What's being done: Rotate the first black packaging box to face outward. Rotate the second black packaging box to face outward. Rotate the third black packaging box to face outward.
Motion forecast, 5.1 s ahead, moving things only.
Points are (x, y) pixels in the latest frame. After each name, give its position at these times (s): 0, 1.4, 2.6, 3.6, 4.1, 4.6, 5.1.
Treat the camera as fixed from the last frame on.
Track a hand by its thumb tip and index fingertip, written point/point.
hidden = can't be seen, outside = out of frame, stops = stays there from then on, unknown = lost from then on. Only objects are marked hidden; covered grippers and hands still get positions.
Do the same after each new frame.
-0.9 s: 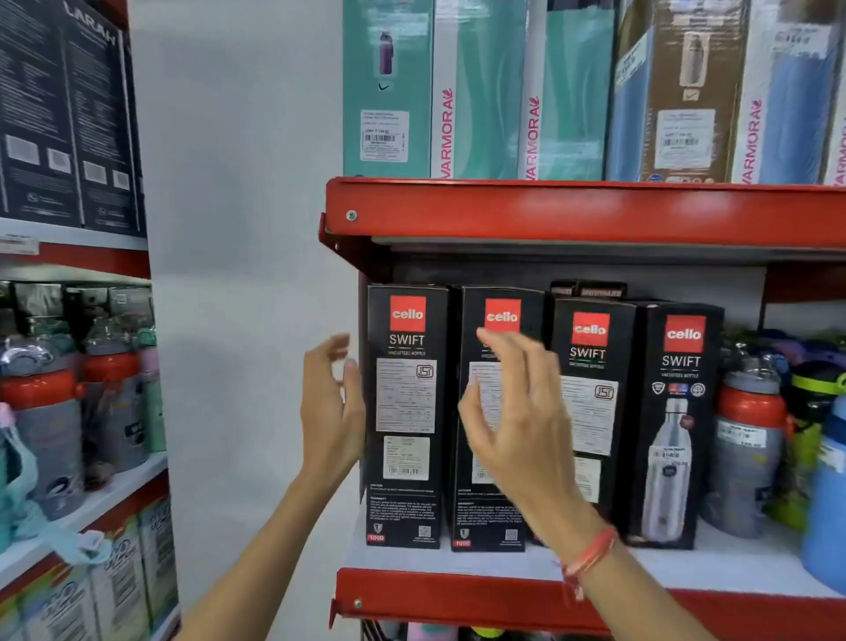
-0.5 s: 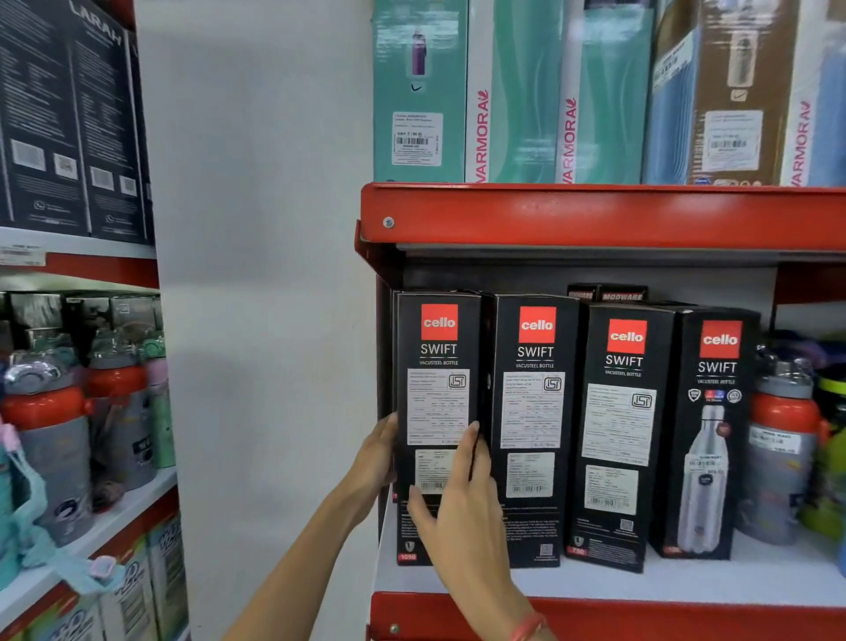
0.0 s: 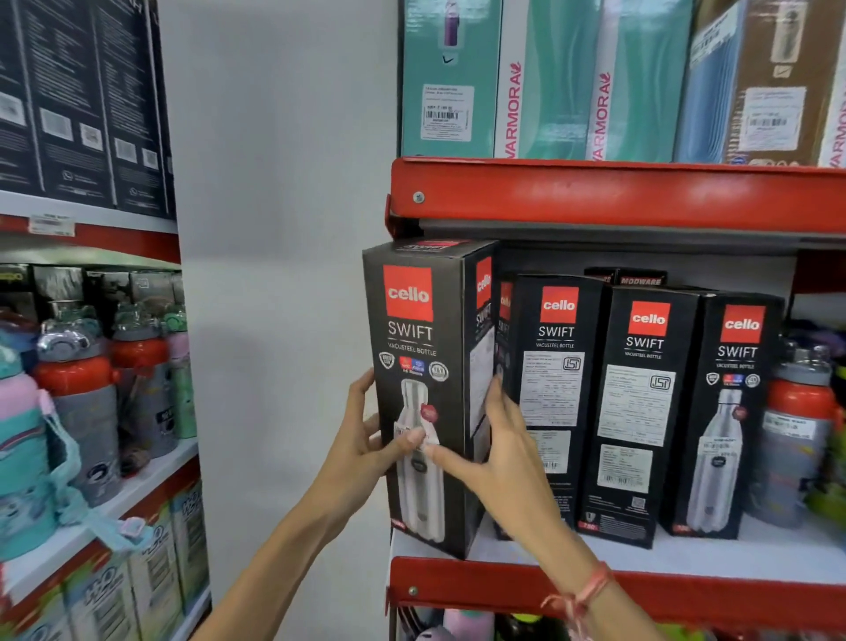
black Cello Swift bottle box: (430, 397) (454, 405) stops
black Cello Swift bottle box: (547, 403) (581, 414) (555, 409) stops
black Cello Swift bottle box: (636, 415) (636, 415) (636, 415) (660, 412) (664, 413) (675, 416) (643, 411)
left hand: (419, 432)/(389, 371) (498, 428)/(476, 382) (558, 448)/(503, 389) (555, 475)/(552, 399) (601, 460)/(594, 402) (700, 459)/(612, 365) (624, 445)/(594, 373)
right hand: (422, 443)/(496, 362) (532, 426)/(635, 364) (587, 406)/(598, 359) (650, 435)/(708, 361) (616, 427)/(706, 363) (711, 453)/(728, 344) (664, 432)/(688, 353)

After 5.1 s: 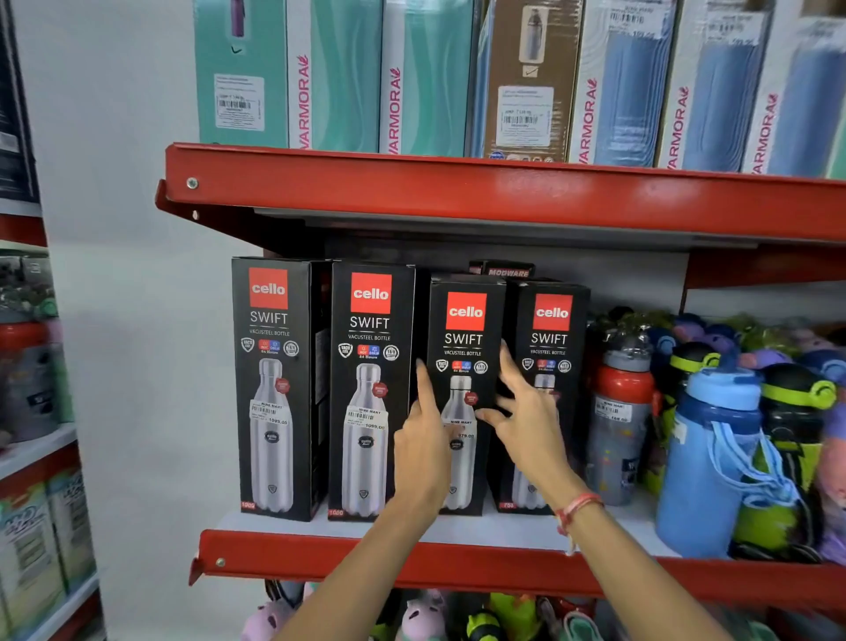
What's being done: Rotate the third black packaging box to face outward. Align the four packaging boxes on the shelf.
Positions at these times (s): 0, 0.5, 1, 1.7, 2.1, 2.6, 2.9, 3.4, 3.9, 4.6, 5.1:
black Cello Swift bottle box: (276, 387) (276, 387) (276, 387) (261, 393) stops
black Cello Swift bottle box: (547, 390) (547, 390) (547, 390) (547, 390) (547, 390) (547, 390) (547, 390) (547, 390) (547, 390) (543, 400) (559, 409)
left hand: (445, 426)/(411, 358) (432, 436)/(423, 389) (231, 431)/(221, 401) (171, 474)/(203, 431) (332, 500)/(323, 437) (321, 482)/(328, 447) (305, 494)/(325, 459) (462, 490)/(428, 446) (460, 499)/(422, 469) (583, 486)/(527, 446) (560, 487)/(521, 469)
right hand: (478, 414)/(502, 340) (504, 401)/(497, 384) (269, 465)/(308, 410) (251, 475)/(297, 423) (371, 455)/(400, 423) (380, 473)/(406, 428) (388, 493)/(408, 442) (473, 462)/(487, 440) (494, 491)/(500, 452) (569, 453)/(581, 425) (591, 482)/(597, 445)

